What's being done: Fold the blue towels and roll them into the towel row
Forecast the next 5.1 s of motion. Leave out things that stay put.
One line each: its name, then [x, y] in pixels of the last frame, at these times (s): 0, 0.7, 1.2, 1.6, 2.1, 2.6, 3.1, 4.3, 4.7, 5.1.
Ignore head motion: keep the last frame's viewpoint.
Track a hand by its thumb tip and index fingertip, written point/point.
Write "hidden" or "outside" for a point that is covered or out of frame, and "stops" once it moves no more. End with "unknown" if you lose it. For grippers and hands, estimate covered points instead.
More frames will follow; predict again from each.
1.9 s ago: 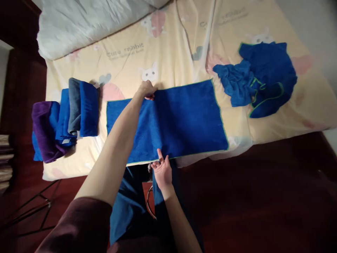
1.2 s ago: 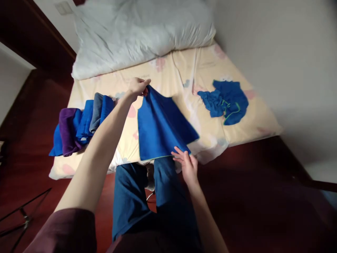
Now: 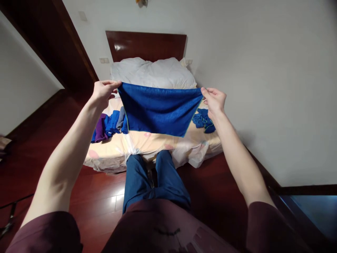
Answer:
blue towel with green trim: [159, 109] [164, 128] [162, 111] [160, 117] [160, 131] [161, 132] [159, 136] stops
left hand: [121, 84]/[117, 86] [136, 113]/[132, 112] [141, 98]/[137, 97] [140, 127]/[137, 127] [142, 142]/[141, 144] [143, 145]/[142, 147] [139, 149]/[137, 152] [141, 122]/[139, 123] [144, 125]/[141, 125] [144, 123]/[142, 122]
right hand: [200, 86]/[203, 91] [198, 115]/[203, 115] [187, 98]/[192, 98] [181, 125]/[185, 123] [178, 140]/[181, 142] [181, 142]/[182, 142] [179, 147]/[181, 146] [175, 123]/[176, 123] [173, 123]/[174, 123] [172, 123]/[174, 121]

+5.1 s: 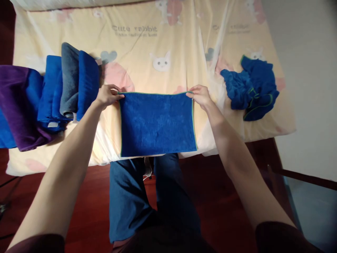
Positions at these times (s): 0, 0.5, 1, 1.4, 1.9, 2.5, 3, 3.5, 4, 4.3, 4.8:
blue towel with green trim: [157, 124] [157, 115] [156, 114] [156, 114] [156, 114] [156, 114] [156, 114] [157, 114] [157, 113] [155, 116] [156, 116]
left hand: [126, 97]/[121, 93] [135, 86]/[130, 80] [142, 98]/[138, 88] [148, 104]/[143, 91] [139, 123]/[133, 111] [149, 135]/[147, 122] [132, 147]/[129, 133] [123, 142]/[127, 136] [120, 140]/[124, 137] [118, 138]/[120, 139] [119, 137]/[120, 139]
right hand: [183, 94]/[188, 91] [182, 86]/[183, 80] [169, 98]/[173, 86] [165, 101]/[170, 88] [175, 121]/[178, 109] [159, 133]/[159, 119] [184, 142]/[185, 129] [195, 141]/[188, 133] [195, 136]/[192, 131] [195, 132]/[196, 137] [194, 129]/[193, 131]

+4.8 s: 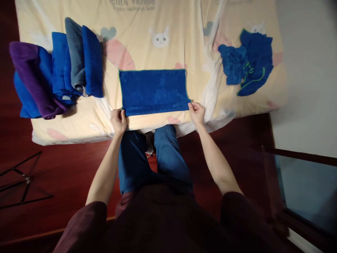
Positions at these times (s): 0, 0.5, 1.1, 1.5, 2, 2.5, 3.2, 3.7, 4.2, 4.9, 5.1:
left hand: [122, 110]/[123, 112] [122, 109]/[123, 111] [133, 118]/[130, 110] [133, 116]/[131, 105] [125, 112]/[127, 104] [123, 109]/[125, 107] [121, 108]/[119, 107] [121, 108]/[120, 109] [134, 116]/[133, 108] [124, 109]/[124, 106] [122, 108]/[120, 107]
right hand: [189, 102]/[188, 106] [189, 103]/[188, 106] [185, 112]/[187, 104] [183, 112]/[181, 102] [189, 108]/[183, 100] [189, 104]/[187, 100] [190, 100]/[189, 103] [190, 100]/[190, 102] [184, 110]/[182, 103] [189, 103]/[187, 100] [189, 101]/[189, 101]

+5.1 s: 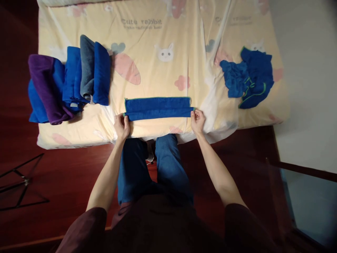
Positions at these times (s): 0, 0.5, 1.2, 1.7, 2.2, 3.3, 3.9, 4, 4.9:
blue towel with green trim: [158, 108] [157, 110] [158, 110] [158, 110] [158, 115] [160, 116] [155, 117] [155, 117] [157, 114]
left hand: [126, 116]/[125, 115] [126, 116]/[123, 115] [136, 123]/[133, 113] [130, 120]/[131, 113] [124, 116]/[122, 115] [134, 121]/[135, 111] [124, 144]/[120, 133] [121, 157]/[120, 147] [134, 116]/[139, 111]
right hand: [192, 112]/[192, 112] [191, 111]/[193, 113] [184, 118]/[184, 111] [190, 116]/[187, 110] [192, 111]/[191, 113] [188, 116]/[184, 110] [197, 121]/[197, 114] [194, 123]/[193, 120] unknown

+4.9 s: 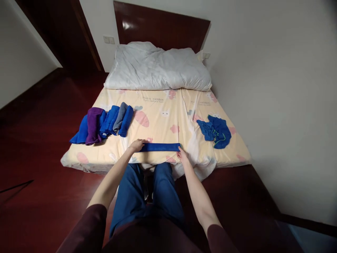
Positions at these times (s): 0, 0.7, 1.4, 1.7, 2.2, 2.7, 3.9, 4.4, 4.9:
blue towel with green trim: [159, 147] [159, 145] [147, 127] [122, 128] [113, 129] [112, 123] stops
left hand: [144, 145]/[147, 143] [143, 153]/[149, 148] [140, 144]/[140, 140] [124, 143]/[124, 141] [116, 143]/[115, 139] [114, 159]/[107, 154] [138, 183]/[138, 182] [139, 181]/[139, 181] [139, 183]/[141, 183]

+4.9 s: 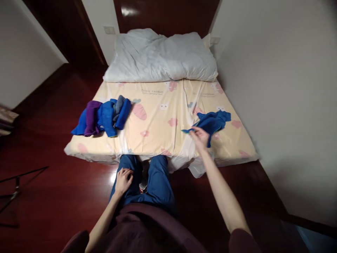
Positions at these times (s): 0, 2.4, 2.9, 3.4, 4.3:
blue towel with green trim: [207, 126] [109, 184] [129, 168] [152, 135] [165, 136]
right hand: [189, 131]/[190, 128] [174, 173]/[173, 173] [195, 151]/[196, 146] [235, 137]/[236, 134] [237, 114]/[241, 113]

